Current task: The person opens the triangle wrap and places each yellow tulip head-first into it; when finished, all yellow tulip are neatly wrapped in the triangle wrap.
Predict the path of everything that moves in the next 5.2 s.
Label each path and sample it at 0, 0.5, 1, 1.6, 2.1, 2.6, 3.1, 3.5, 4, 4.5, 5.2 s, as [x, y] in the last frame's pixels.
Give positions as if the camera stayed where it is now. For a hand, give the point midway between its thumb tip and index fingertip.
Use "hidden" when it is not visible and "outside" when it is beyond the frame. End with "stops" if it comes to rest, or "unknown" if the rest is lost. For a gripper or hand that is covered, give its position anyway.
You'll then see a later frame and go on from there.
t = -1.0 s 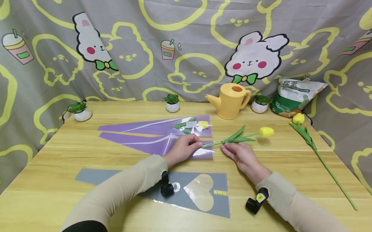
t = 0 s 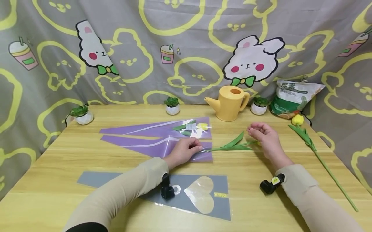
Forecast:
yellow tulip: [227, 148] [227, 148] [227, 148] [221, 145] [218, 145] [212, 148] [208, 151] [208, 151] [208, 151] [208, 150] [201, 151]
right hand: [251, 127] [235, 139] [234, 146] [230, 144] [227, 145] [220, 148] [219, 145] [236, 134] [243, 146] [243, 146] [237, 146]

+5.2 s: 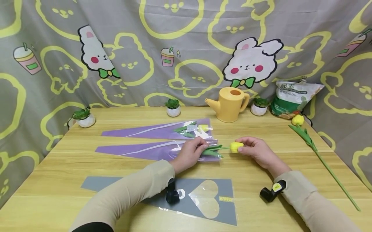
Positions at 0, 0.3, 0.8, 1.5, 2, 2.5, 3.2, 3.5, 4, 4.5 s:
yellow tulip: [202, 151] [200, 151] [194, 152] [186, 152] [186, 152] [185, 151] [182, 149] stops
right hand: [238, 147] [235, 146] [229, 146] [220, 149] [220, 151] [219, 151] [216, 151] [216, 151] [236, 144] [285, 140]

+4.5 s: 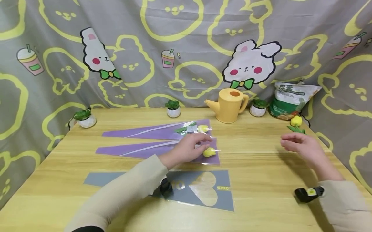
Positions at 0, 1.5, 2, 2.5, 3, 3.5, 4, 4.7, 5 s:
yellow tulip: [314, 152] hidden hidden hidden [291, 137] [274, 136] [264, 136] stops
gray triangle wrap with heart window: [169, 185] [169, 181] [169, 182] [167, 179] stops
left hand: [211, 145] [210, 184] [212, 184] [210, 181] [208, 178] [211, 180] [211, 177] stops

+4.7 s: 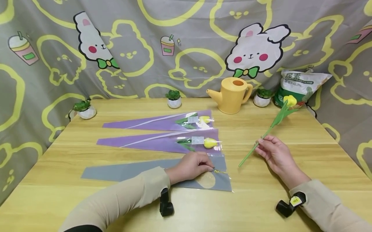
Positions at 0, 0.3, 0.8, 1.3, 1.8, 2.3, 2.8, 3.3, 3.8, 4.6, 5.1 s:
yellow tulip: [270, 130] [271, 130] [268, 136] [262, 145] [258, 151] [257, 152] [259, 161] stops
left hand: [214, 171] [212, 170] [209, 165] [209, 164] [212, 166] stops
right hand: [264, 141] [263, 142] [257, 147] [246, 155] [238, 159] [235, 160] [241, 168] [257, 164] [272, 150] [264, 161] [263, 162]

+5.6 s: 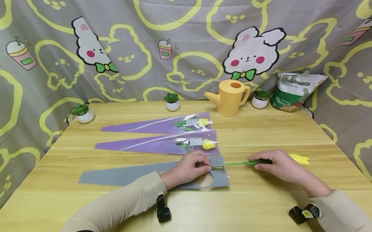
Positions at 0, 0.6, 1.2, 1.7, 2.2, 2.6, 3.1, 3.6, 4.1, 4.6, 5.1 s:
yellow tulip: [248, 163] [230, 167] [221, 168] [220, 169] [220, 169] [218, 169] [210, 168] [202, 169] [193, 169] [192, 169] [186, 170]
right hand: [252, 164] [235, 168] [227, 169] [258, 159] [270, 170] [268, 166] [261, 161] [253, 163] [242, 164] [239, 164] [231, 167]

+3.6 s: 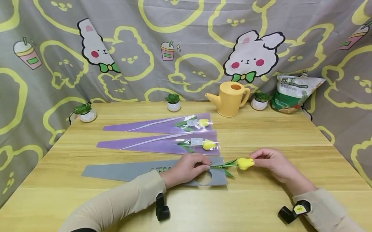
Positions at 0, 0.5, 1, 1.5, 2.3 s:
yellow tulip: [203, 168] [194, 168] [193, 168] [187, 169] [181, 168]
right hand: [253, 162] [242, 163] [239, 163] [232, 166] [224, 167]

